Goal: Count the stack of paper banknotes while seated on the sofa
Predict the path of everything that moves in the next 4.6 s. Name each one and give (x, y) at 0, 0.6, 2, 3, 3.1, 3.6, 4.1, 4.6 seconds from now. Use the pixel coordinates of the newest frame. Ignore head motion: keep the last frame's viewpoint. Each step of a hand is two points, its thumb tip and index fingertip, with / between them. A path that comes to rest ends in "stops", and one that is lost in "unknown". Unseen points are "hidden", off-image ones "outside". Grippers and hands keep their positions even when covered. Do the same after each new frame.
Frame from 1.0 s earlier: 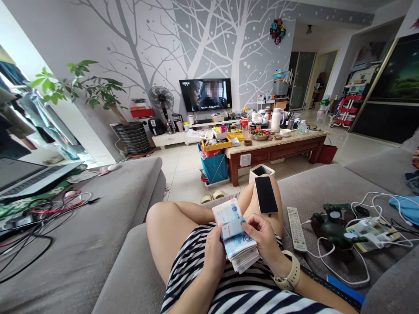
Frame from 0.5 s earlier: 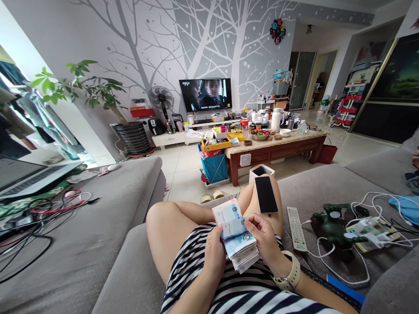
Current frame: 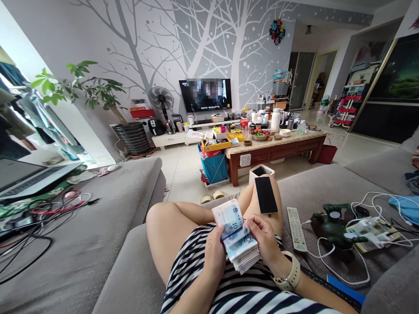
left hand: (224, 224)/(233, 225) (229, 226)/(230, 233) (226, 224)/(233, 228) (228, 226)/(232, 225) (228, 226)/(232, 226) (232, 227)/(232, 235) (224, 224)/(231, 225) (224, 225)/(232, 228)
right hand: (247, 220)/(246, 231) (241, 224)/(247, 222) (244, 223)/(245, 227) (248, 221)/(248, 232) (247, 221)/(248, 231) (245, 218)/(249, 224) stops

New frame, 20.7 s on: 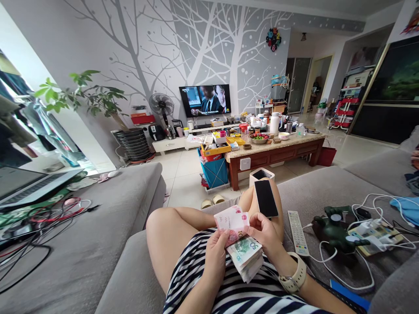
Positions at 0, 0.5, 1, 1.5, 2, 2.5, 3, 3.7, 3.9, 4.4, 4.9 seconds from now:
right hand: (244, 228)/(251, 227) (245, 226)/(250, 231) (247, 226)/(249, 233) (246, 226)/(248, 233) (246, 226)/(248, 233) (247, 227)/(249, 235) (245, 228)/(252, 232) (246, 223)/(251, 231) (246, 224)/(248, 229) stops

